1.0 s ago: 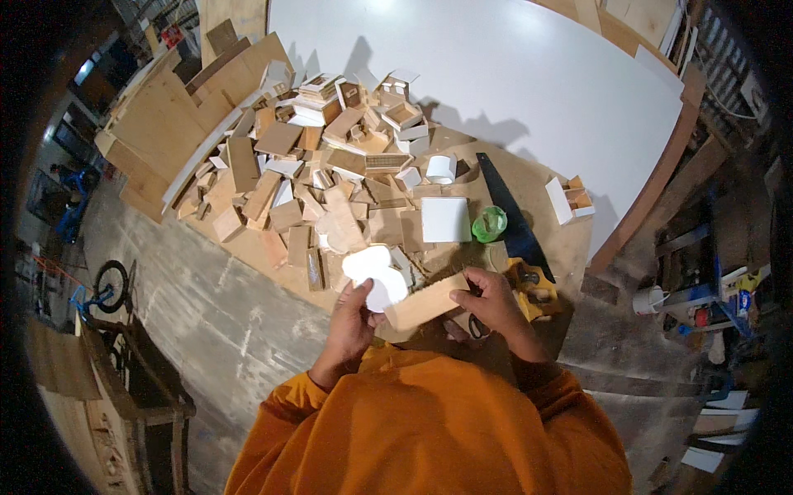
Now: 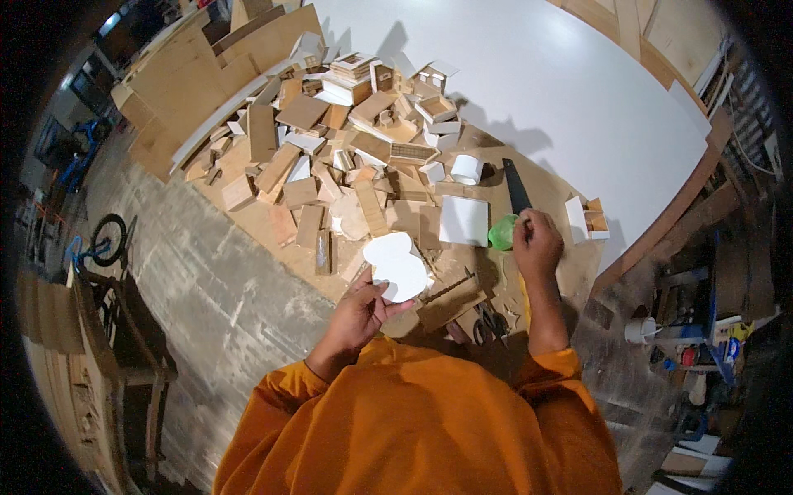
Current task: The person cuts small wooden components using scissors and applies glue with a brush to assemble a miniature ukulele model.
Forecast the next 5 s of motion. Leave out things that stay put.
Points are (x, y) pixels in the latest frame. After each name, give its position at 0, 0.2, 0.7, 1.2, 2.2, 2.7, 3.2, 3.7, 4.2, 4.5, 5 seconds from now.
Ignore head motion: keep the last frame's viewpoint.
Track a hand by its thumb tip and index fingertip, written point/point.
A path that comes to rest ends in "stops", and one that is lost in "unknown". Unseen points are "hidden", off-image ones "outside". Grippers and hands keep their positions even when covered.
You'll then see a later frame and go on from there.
thin rectangular wood strip: (449, 304) (449, 304) (449, 304) (449, 304) (449, 304) (459, 300) (405, 256) (385, 261) (385, 274) stops
small glue brush: hidden (515, 243) (459, 285) (444, 275) (510, 245) (536, 233) (459, 307) (452, 303) (452, 303) (442, 307) hidden
left hand: (383, 284)/(390, 256) (388, 289)/(396, 256) (404, 302)/(416, 265) (404, 295)/(411, 261) (385, 297)/(378, 295) (435, 326)/(439, 291) (412, 311)/(436, 256) (409, 318)/(426, 257) (427, 324)/(418, 259) (436, 322)/(421, 263) (427, 312)/(410, 261)
right hand: (519, 222)/(524, 214) (523, 248)/(528, 237) (477, 292)/(475, 277) (464, 281)/(460, 270) (512, 227)/(516, 225) (552, 236)/(555, 230) (484, 320)/(486, 303) (475, 322)/(476, 311) (474, 319)/(476, 299) (468, 316)/(467, 301) (520, 267)/(520, 262)

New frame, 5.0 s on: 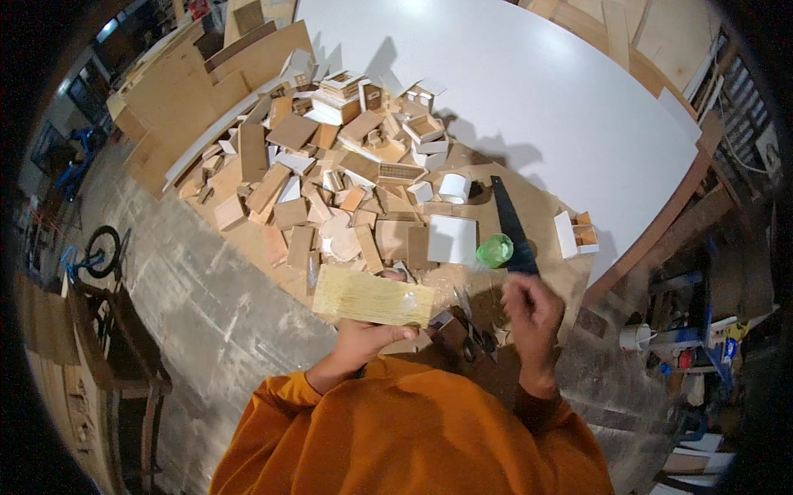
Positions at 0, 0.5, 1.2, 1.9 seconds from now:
left hand: (415, 333)/(399, 283) (407, 332)/(392, 284) (413, 331)/(404, 289) (420, 338)/(419, 293)
right hand: (507, 287)/(508, 282) (502, 242)/(506, 243) (508, 246)/(510, 239) (443, 323)/(443, 312)

